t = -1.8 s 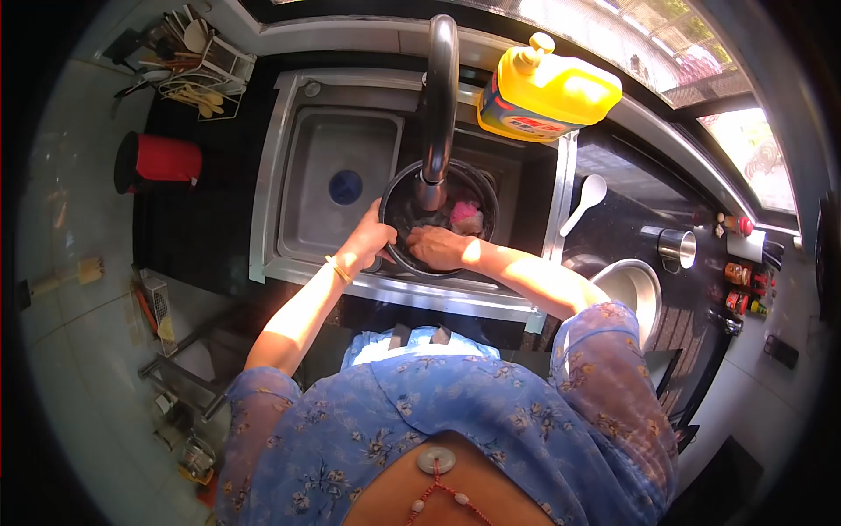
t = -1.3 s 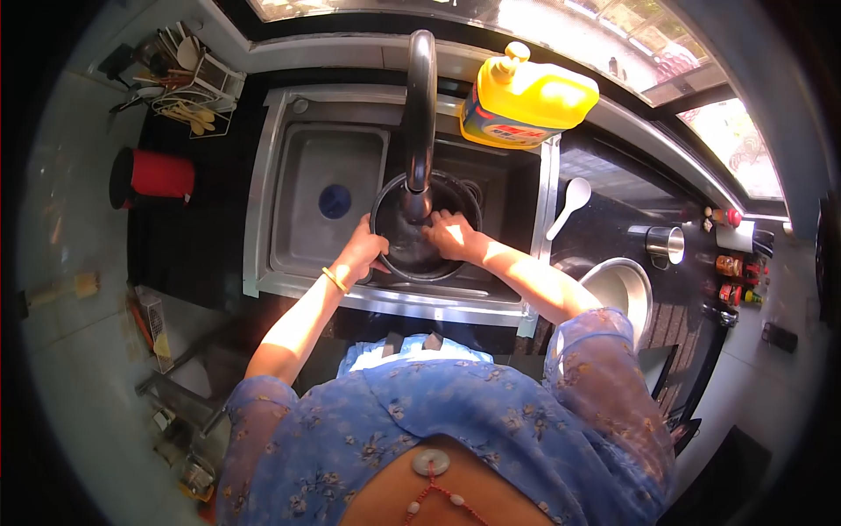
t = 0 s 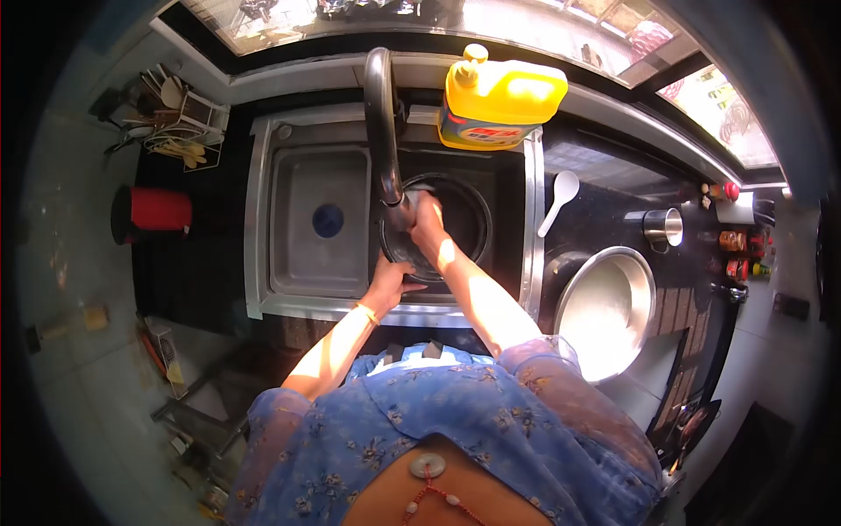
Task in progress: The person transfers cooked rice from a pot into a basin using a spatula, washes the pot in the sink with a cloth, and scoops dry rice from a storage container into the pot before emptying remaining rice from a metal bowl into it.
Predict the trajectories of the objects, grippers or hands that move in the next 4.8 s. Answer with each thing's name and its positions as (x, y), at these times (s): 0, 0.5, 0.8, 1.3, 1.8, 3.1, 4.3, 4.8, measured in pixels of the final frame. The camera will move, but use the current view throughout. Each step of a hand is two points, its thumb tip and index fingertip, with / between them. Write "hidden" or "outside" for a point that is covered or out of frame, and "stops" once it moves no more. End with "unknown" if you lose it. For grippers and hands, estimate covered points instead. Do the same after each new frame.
black rice cooker pot: (428, 233) (415, 232) (423, 226) (418, 233) (419, 244) (489, 258) (447, 277) (428, 288)
pink and grey dishcloth: (414, 205) (401, 267) (439, 233) (403, 246) (434, 232) (434, 229) (309, 230) (322, 240)
faucet lever: (401, 110) (401, 110) (401, 110) (401, 110) (368, 141) stops
left hand: (409, 268)/(401, 242) (390, 248)/(394, 241) (395, 257)/(391, 232) (385, 260)/(379, 228) (388, 271)/(379, 241) (450, 273)/(473, 286) (413, 301)/(420, 301) (389, 307)/(394, 291)
right hand: (413, 194)/(405, 197) (395, 261)/(393, 260) (443, 241)/(442, 234) (411, 269)/(400, 267) (369, 170)/(356, 158) (446, 235)/(450, 226) (317, 263)/(321, 243) (450, 311)/(444, 291)

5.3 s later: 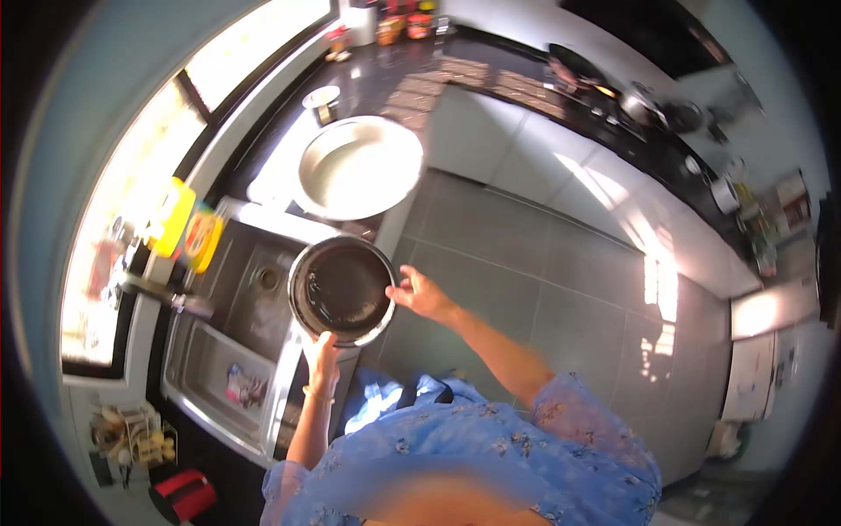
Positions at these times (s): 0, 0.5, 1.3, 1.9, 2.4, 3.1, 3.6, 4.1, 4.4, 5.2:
black rice cooker pot: (343, 291) (599, 315) (713, 369) (746, 377) (755, 401) (764, 411) (762, 432) (757, 434) (758, 435) (754, 440)
green rice bin lid: hidden hidden (743, 444) (743, 444) (743, 444) (743, 444) (743, 444) (743, 444) (744, 443) (763, 441)
left hand: (332, 337)/(321, 318) (584, 319)/(571, 292) (720, 348)/(712, 347) (749, 364)/(744, 364) (759, 389)/(754, 393) (766, 405)/(763, 406) (765, 427)/(762, 429) (760, 430)/(758, 430) (761, 432)/(759, 431) (757, 438)/(755, 436)
right hand: (386, 293)/(398, 272) (605, 346)/(603, 334) (705, 384)/(702, 386) (746, 388)/(739, 391) (738, 439)/(735, 440) (746, 444)/(744, 444) (743, 465)/(741, 465) (749, 450)/(748, 450) (743, 452)/(741, 453) (761, 444)/(762, 444)

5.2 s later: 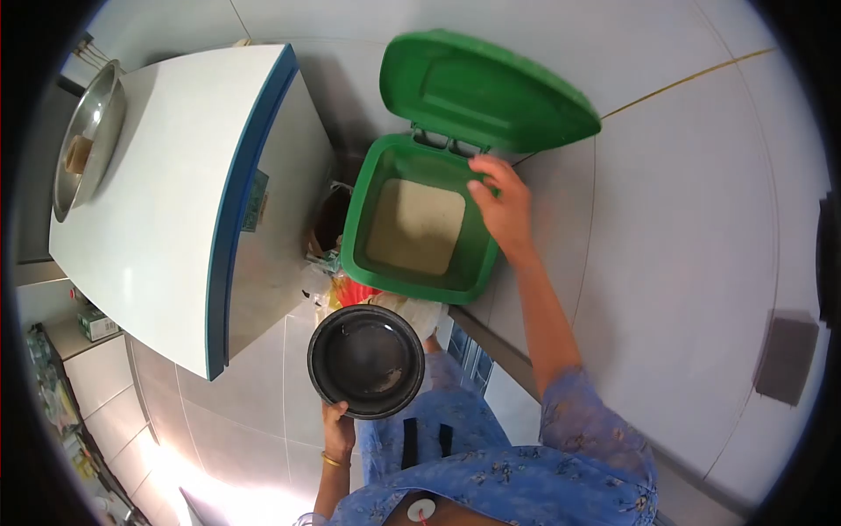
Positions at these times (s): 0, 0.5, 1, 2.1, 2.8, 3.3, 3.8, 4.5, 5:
black rice cooker pot: (367, 362) (359, 364) (291, 422) (91, 346) (107, 310) hidden hidden (131, 293) (359, 288)
green rice bin lid: (484, 92) (480, 72) (486, 78) stops
bamboo measuring cup: (78, 155) (78, 155) (78, 155) (56, 122) (415, 223) (457, 229) (389, 240) (420, 228) (461, 248)
left hand: (341, 405)/(336, 379) (342, 407)/(328, 383) (283, 462)/(271, 432) (93, 395)/(96, 368) (110, 378)/(117, 341) (130, 362)/(137, 316) (129, 381)/(127, 340) (125, 375)/(133, 339) (309, 329)/(298, 292)
right hand: (483, 181)/(488, 159) (506, 102)/(527, 75) (246, 97)/(248, 54) unknown

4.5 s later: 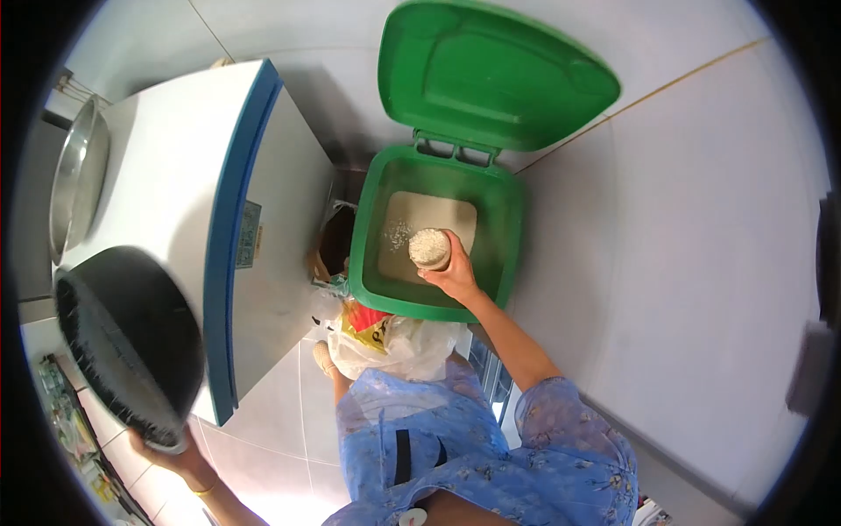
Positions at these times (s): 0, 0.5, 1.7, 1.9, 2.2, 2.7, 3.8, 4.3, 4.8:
black rice cooker pot: (129, 345) (367, 331) (359, 340) (357, 360) (359, 366) (362, 337) (373, 343) (250, 458) (140, 486)
bamboo measuring cup: (430, 250) (481, 298) (427, 250) (420, 248) (395, 251) (414, 233) (427, 340) (432, 276) hidden
left hand: (133, 428)/(137, 391) (315, 380)/(302, 336) (330, 377)/(324, 357) (332, 393)/(325, 371) (333, 399)/(328, 378) (333, 375)/(325, 353) (341, 401)/(316, 361) (248, 508)/(234, 462) (157, 522)/(150, 497)
right hand: (420, 273)/(439, 231) (478, 320)/(493, 250) (424, 260)/(427, 244) (417, 257)/(417, 244) (393, 259)/(396, 241) (415, 254)/(419, 218) (440, 342)/(410, 270) (427, 272)/(437, 219) (71, 309)/(83, 273)

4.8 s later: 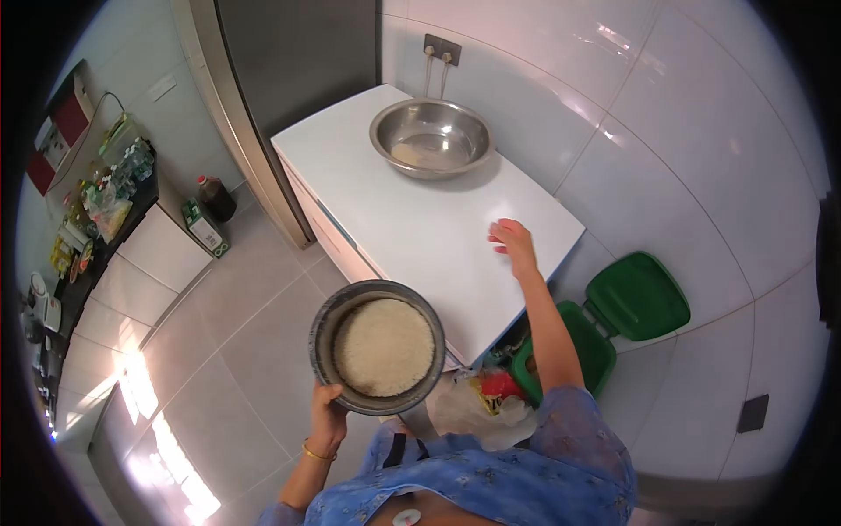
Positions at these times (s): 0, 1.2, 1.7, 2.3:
black rice cooker pot: (377, 347) (336, 178) (339, 147) (319, 171)
steel bowl: (431, 138) (417, 84) (340, 81) (432, 122)
left hand: (337, 385)/(343, 363) (303, 187)/(309, 194) (310, 147)/(316, 154) (286, 178)/(293, 186)
right hand: (494, 227)/(500, 223) (425, 135)/(425, 137) (379, 111)/(388, 88) (431, 160)/(433, 162)

